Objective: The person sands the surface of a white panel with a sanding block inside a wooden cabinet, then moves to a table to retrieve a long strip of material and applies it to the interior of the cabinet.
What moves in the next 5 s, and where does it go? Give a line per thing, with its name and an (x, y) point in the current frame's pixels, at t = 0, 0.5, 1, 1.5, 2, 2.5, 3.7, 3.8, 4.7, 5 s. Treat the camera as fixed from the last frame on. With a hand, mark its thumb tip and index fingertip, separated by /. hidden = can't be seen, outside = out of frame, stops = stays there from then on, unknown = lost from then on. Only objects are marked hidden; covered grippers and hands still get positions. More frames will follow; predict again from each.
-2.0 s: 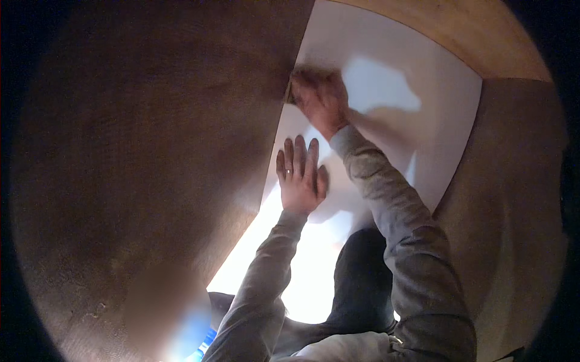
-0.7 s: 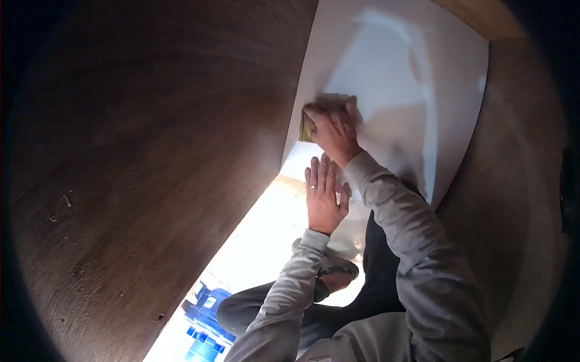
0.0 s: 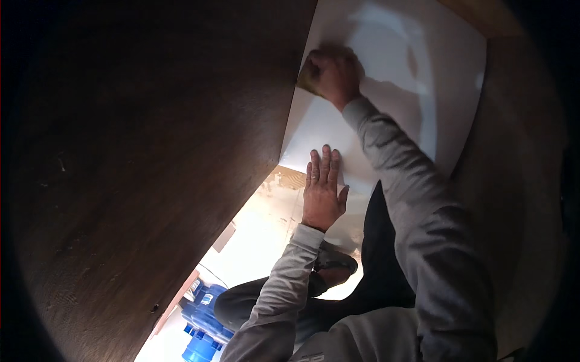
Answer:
yellow folded sanding cloth: (313, 76) (303, 108) (308, 137) (308, 121) (322, 134) (329, 105) (322, 112) (319, 105) (317, 149) (316, 149)
left hand: (345, 190)/(333, 153) (341, 190)/(329, 154) (339, 191)/(326, 161) (326, 152)/(317, 135) (346, 153)/(320, 127) (352, 124)/(317, 97) (342, 135)/(305, 112) (340, 129)/(303, 107) (335, 168)/(303, 145) (337, 163)/(311, 139)
right hand: (311, 73)/(310, 66) (304, 96)/(305, 92) (307, 116)/(314, 114) (315, 112)/(321, 112) (384, 70)/(392, 54) (386, 67)/(394, 50) (383, 72)/(389, 55) stops

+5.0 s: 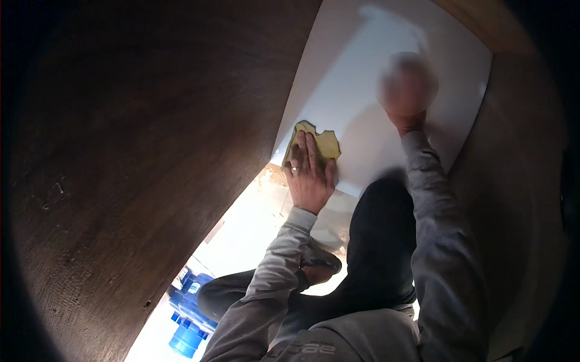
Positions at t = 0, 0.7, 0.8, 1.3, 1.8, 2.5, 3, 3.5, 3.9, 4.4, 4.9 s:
yellow folded sanding cloth: (314, 148) (312, 138) (312, 152) (313, 149) (310, 144) (320, 110) (317, 114) (327, 80) (316, 130) (318, 119) (318, 124)
left hand: (332, 164)/(309, 137) (328, 155)/(299, 126) (327, 166)/(300, 137) (329, 164)/(298, 135) (323, 157)/(294, 128) (335, 126)/(303, 94) (332, 132)/(299, 98) (343, 102)/(308, 66) (331, 143)/(296, 112) (336, 134)/(298, 102) (336, 138)/(297, 106)

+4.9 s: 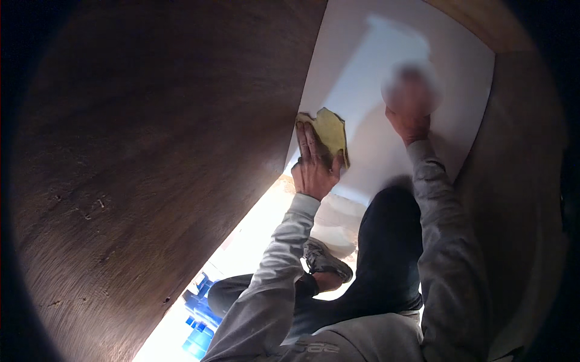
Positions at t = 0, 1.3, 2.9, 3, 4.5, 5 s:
yellow folded sanding cloth: (324, 138) (319, 174) (316, 133) (315, 136) (293, 217) (339, 98)
left hand: (341, 150)/(304, 121) (336, 188)/(300, 162) (339, 136)/(309, 112) (337, 137)/(307, 115) (268, 227)/(281, 209) (281, 278)/(276, 250)
right hand: (393, 86)/(400, 70) (389, 85)/(397, 69) (392, 84)/(400, 69) (393, 84)/(400, 69) (297, 206)/(299, 190) (325, 120)/(328, 108)

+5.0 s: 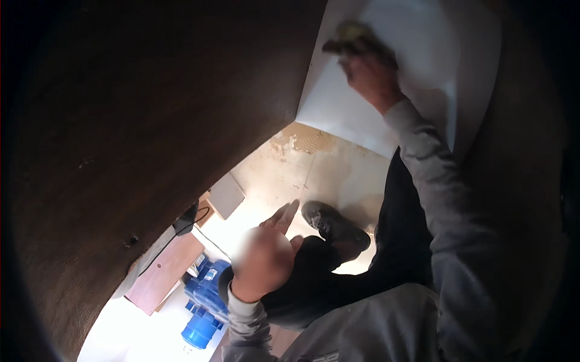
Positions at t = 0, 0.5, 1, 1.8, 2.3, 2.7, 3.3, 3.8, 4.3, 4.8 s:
yellow folded sanding cloth: (356, 43) (341, 66) (331, 75) (340, 70) (337, 69) (336, 68) (336, 71) (337, 67) (335, 73) (335, 91)
left hand: (296, 239)/(290, 202) (265, 229)/(255, 195) (270, 234)/(257, 197) unknown
right hand: (341, 65)/(344, 53) (339, 76)/(321, 66) (330, 77)/(312, 71) (334, 80)/(316, 73) (335, 76)/(317, 67) (332, 76)/(316, 69) (329, 79)/(309, 74) (331, 73)/(313, 64) (334, 79)/(316, 70) (336, 97)/(318, 84)

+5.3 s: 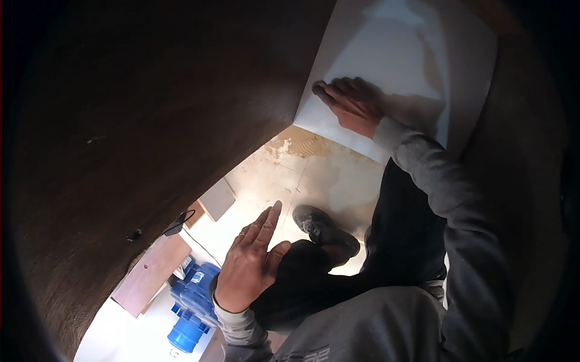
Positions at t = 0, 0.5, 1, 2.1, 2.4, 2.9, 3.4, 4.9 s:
yellow folded sanding cloth: (339, 94) (336, 88) (341, 81) (343, 80) (337, 89) (338, 83) (345, 77) (339, 91)
right hand: (338, 101)/(319, 86) (337, 97)/(317, 85) (338, 85)/(320, 74) (338, 84)/(320, 72) (334, 92)/(319, 83) (330, 87)/(322, 75) (339, 85)/(326, 68) (333, 91)/(316, 80)

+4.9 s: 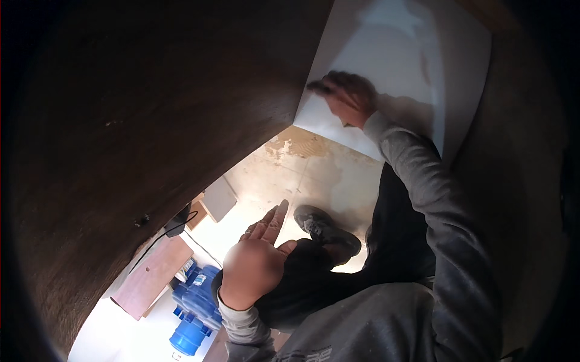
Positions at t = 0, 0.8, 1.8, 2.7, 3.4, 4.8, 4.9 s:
yellow folded sanding cloth: (334, 92) (325, 106) (338, 101) (382, 37) (373, 37) (317, 151) (323, 150)
left hand: (294, 244)/(286, 202) (295, 243)/(288, 201) (300, 245)/(291, 203) (299, 242)/(291, 200) (298, 243)/(291, 201) (301, 242)/(296, 201) (303, 247)/(298, 206)
right hand: (329, 93)/(312, 83) (327, 104)/(305, 95) (337, 105)/(312, 101) (374, 46)/(369, 25) (364, 51)/(354, 25) (310, 160)/(307, 156) (311, 136)/(306, 130)

